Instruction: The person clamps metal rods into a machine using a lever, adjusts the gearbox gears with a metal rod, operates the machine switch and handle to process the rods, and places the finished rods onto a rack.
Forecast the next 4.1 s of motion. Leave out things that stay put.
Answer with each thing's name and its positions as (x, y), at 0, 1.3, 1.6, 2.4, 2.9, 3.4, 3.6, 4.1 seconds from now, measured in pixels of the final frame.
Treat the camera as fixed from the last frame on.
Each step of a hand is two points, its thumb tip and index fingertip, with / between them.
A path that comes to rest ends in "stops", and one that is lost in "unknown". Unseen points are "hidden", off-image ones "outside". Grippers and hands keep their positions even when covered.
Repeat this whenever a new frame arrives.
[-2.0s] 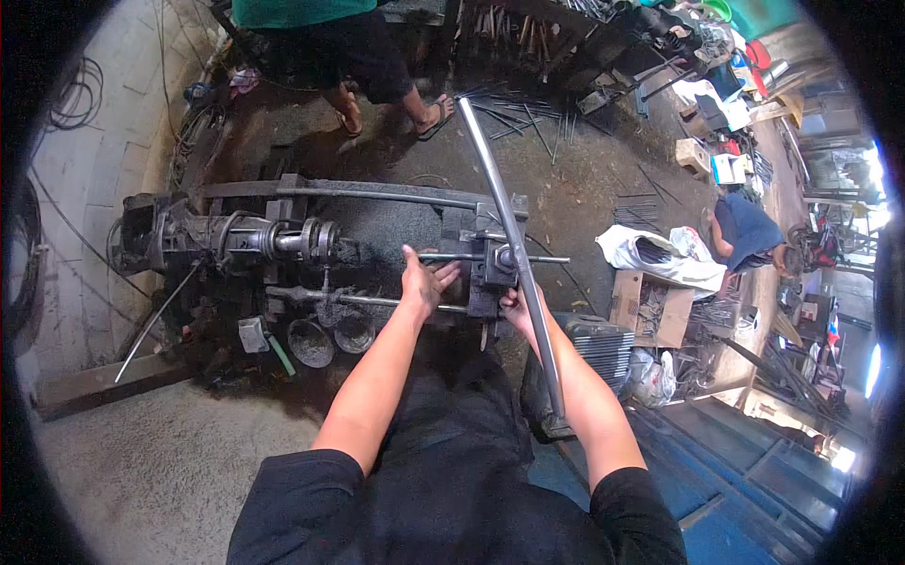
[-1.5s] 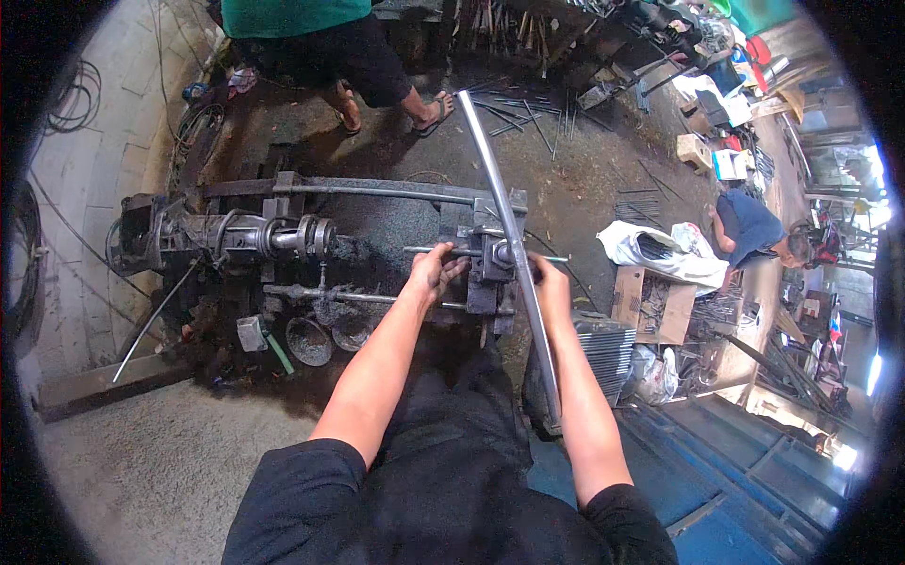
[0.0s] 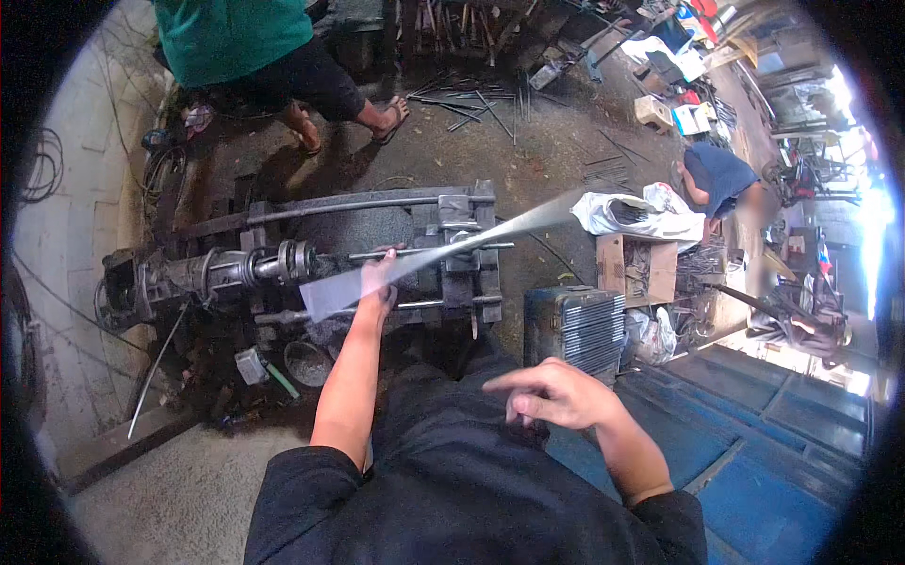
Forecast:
long steel lever bar: (455, 247) (472, 242) (456, 236) (438, 231) (444, 234) (436, 246) (450, 250) (443, 269)
left hand: (396, 253)/(396, 254) (519, 328)/(463, 291) (472, 344)/(450, 333) (385, 327)/(372, 326) (355, 297)/(352, 294) (345, 283)/(336, 280) (389, 313)/(383, 297) (458, 331)/(465, 321)
right hand: (511, 408)/(496, 392) (469, 155)/(447, 150) (457, 132)/(456, 131) (505, 151)/(505, 147) (539, 175)/(538, 169) (554, 211)/(555, 199) (546, 238)/(555, 203) (475, 333)/(481, 327)

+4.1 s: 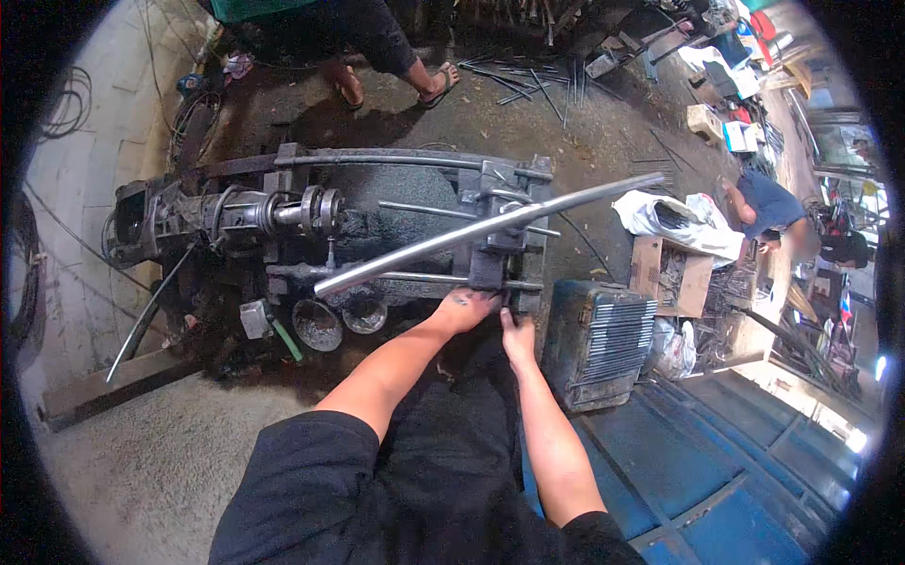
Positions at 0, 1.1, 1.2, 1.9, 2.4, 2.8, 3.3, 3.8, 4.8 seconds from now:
red-handled brush: (508, 304) (417, 320) (416, 321) (422, 326) (431, 285) (427, 260) (423, 259) (423, 262) (405, 243)
small metal pin: hidden (401, 187) (405, 190) (419, 209) (414, 209) (414, 209) (412, 211) (413, 211) hidden
left hand: (487, 308)/(495, 298) (395, 192)/(399, 182) (398, 193)/(402, 181) (409, 214)/(414, 207) (404, 214)/(407, 206) (402, 214)/(409, 206) (400, 215)/(408, 206) (401, 216)/(407, 208) (387, 303)/(386, 290)
right hand: (504, 313)/(511, 307) (426, 353)/(424, 346) (423, 349)/(421, 341) (427, 352)/(426, 343) (441, 304)/(432, 310) (435, 287)/(429, 290) (432, 282)/(429, 279) (431, 284)/(430, 281) (420, 270)/(426, 273)

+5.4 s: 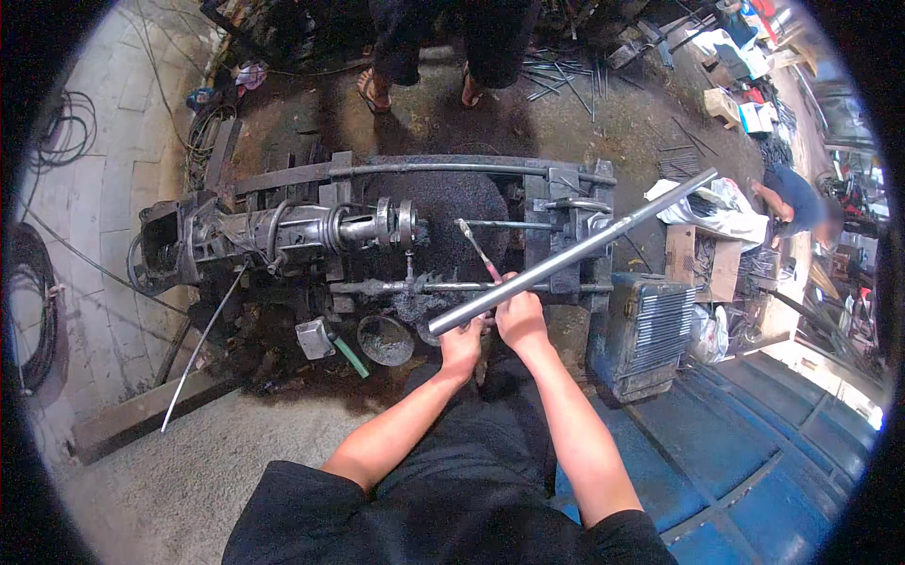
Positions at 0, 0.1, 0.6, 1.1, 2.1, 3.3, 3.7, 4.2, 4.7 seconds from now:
red-handled brush: (485, 258) (498, 253) (500, 270) (504, 267) (504, 266) (529, 317) (569, 315) (568, 296) hidden
left hand: (482, 312)/(483, 306) (481, 312)/(484, 307) (482, 311)/(485, 306) (481, 311)/(480, 302) (489, 316)/(485, 307) (497, 310)/(494, 302) (541, 289)/(530, 294) (493, 309)/(498, 313) (228, 327)/(217, 322)
right hand: (501, 287)/(504, 288) (509, 284)/(508, 281) (514, 296)/(513, 289) (517, 299)/(516, 284) (512, 292)/(512, 292) (536, 331)/(540, 322) (556, 343)/(565, 318) (501, 360)/(500, 331) (272, 351)/(272, 328)

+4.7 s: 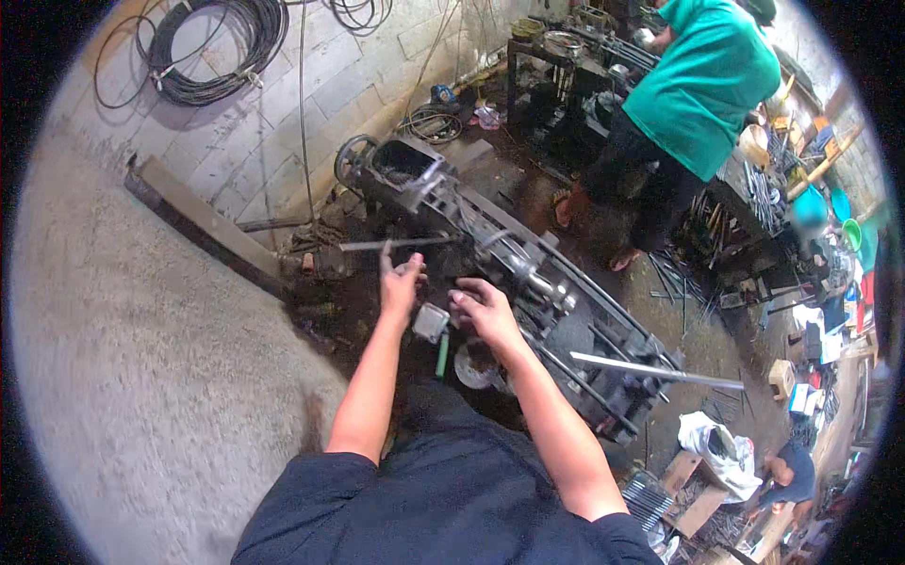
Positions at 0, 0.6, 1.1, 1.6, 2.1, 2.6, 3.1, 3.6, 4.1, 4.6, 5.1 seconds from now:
long thin metal rod: (396, 243) (395, 213) (390, 207) (388, 195) (417, 199) (403, 130) (433, 161) (419, 140) (437, 151) (423, 265) (412, 260)
left hand: (417, 256)/(401, 245) (378, 186)/(374, 149) (380, 148)/(382, 131) (367, 166)/(370, 143) (377, 161)/(383, 141) (377, 157)/(381, 144) (377, 159)/(380, 147) (375, 159)/(377, 146) (375, 158)/(377, 147) (351, 179)/(350, 164) (418, 272)/(437, 256)
right hand: (456, 295)/(457, 285) (417, 198)/(421, 201) (401, 202)/(419, 202) (402, 194)/(419, 186) (430, 218)/(434, 214) (404, 158)/(409, 158) (439, 184)/(441, 185) (423, 166)/(427, 161) (445, 176)/(445, 177) (430, 282)/(432, 288) (435, 271)/(428, 271)

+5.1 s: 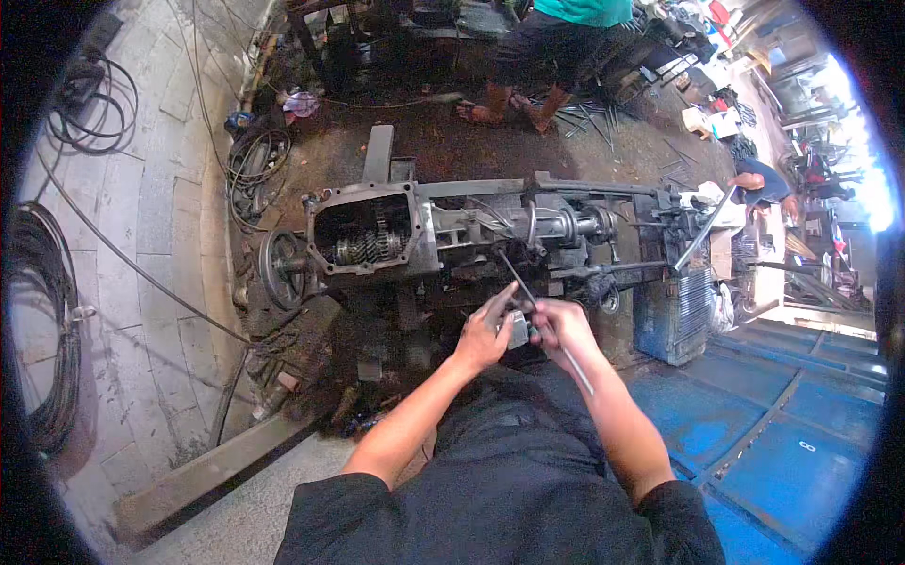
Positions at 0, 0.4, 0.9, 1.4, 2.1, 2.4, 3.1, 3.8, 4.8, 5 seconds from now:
left hand: (510, 315)/(511, 286) (527, 313)/(526, 278) (543, 367)/(529, 376) (575, 289)/(568, 284) (553, 206)/(548, 196) (556, 207)/(553, 197) (555, 206)/(553, 195) (549, 194)/(541, 187) (571, 337)/(536, 336) (568, 336)/(535, 335)
right hand: (540, 304)/(532, 310) (531, 294)/(520, 305) (657, 282)/(652, 275) (678, 220)/(679, 203) (668, 229)/(672, 209) (671, 231)/(670, 211) (672, 230)/(669, 209) (660, 228)/(665, 207) (678, 220)/(679, 200) (673, 222)/(677, 199)

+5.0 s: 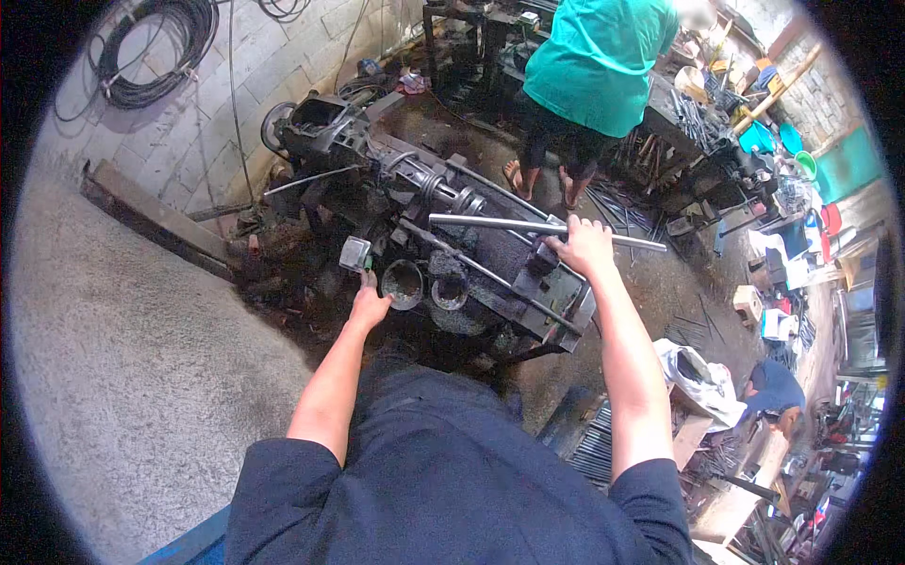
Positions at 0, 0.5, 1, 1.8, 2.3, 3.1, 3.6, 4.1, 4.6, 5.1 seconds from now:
left hand: (391, 295)/(366, 270) (389, 296)/(374, 273) (388, 295)/(383, 284) (388, 291)/(384, 280) (388, 290)/(383, 279) (388, 290)/(384, 282) stops
right hand: (551, 242)/(574, 227) (557, 239)/(573, 224) (564, 248)/(570, 223) (567, 253)/(567, 221) (553, 230)/(558, 224) (542, 231)/(556, 224) (542, 229)/(554, 222) (542, 230)/(554, 221) (540, 228)/(556, 224) (542, 223)/(562, 217)

